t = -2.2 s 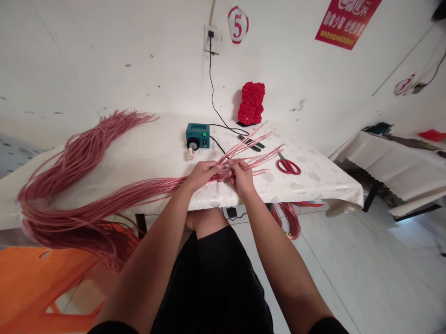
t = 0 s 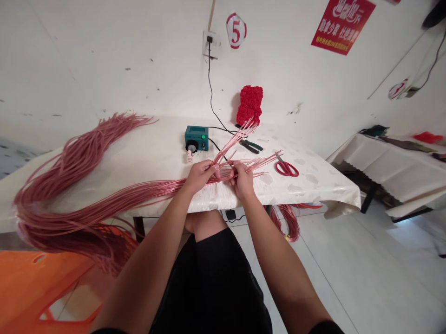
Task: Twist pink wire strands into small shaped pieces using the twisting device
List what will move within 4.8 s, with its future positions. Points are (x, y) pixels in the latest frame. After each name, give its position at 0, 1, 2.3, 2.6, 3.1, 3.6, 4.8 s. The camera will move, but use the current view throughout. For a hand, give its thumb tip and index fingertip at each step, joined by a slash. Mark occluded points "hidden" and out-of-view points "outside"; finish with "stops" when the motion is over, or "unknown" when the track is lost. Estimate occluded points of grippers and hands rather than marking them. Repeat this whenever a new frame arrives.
right hand: (235, 162)/(228, 163) (227, 165)/(230, 169) (226, 162)/(228, 173) (226, 162)/(224, 167) (229, 165)/(226, 165) (230, 164)/(226, 162) (232, 161)/(228, 162)

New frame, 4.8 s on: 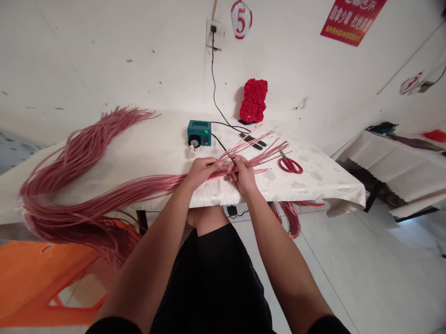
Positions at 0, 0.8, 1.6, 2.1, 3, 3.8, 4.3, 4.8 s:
left hand: (224, 163)/(223, 168) (222, 161)/(223, 165) (219, 158)/(224, 162) (226, 165)/(225, 165) (226, 165)/(225, 165) (229, 175)/(229, 164) (223, 171)/(224, 160) (215, 164)/(216, 161)
right hand: (236, 157)/(231, 157) (235, 157)/(230, 159) (237, 159)/(232, 163) (234, 157)/(230, 156) (233, 162)/(231, 153) (242, 156)/(236, 155) (236, 157)/(231, 160) (218, 163)/(219, 170)

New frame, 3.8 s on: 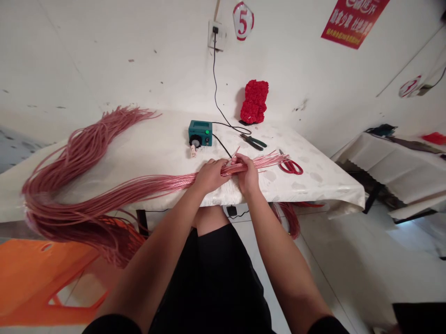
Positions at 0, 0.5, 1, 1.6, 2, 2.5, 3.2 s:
bundle of pink wire strands: (135, 189) (134, 190) (131, 190) (124, 193) (119, 194) (121, 195) (128, 192)
left hand: (230, 175)/(230, 164) (223, 172)/(225, 161) (216, 164)/(217, 161) (224, 174)/(222, 172) (221, 173)/(224, 168) (222, 175)/(225, 174) (224, 176)/(222, 173)
right hand: (243, 157)/(237, 155) (237, 157)/(232, 160) (219, 163)/(220, 170) (227, 162)/(228, 164) (229, 161)/(228, 159) (229, 165)/(231, 159) (231, 167)/(226, 163)

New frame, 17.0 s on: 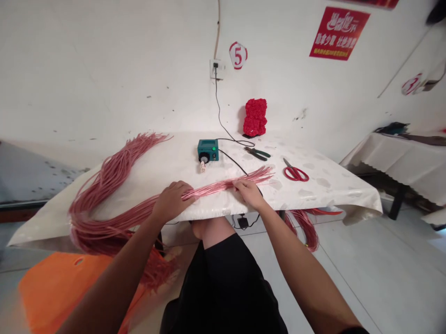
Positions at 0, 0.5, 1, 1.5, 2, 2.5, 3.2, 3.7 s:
left hand: (195, 196)/(194, 191) (195, 197)/(193, 192) (195, 191)/(192, 187) (201, 194)/(202, 191) (191, 194)/(190, 193) (192, 197)/(187, 195) (180, 177)/(181, 175) (216, 192)/(213, 195)
right hand: (235, 182)/(237, 192) (236, 182)/(239, 192) (236, 183)/(239, 192) (236, 181)/(238, 192) (236, 180)/(239, 192) (237, 181)/(240, 193) (237, 180)/(239, 193) (234, 188)/(229, 186)

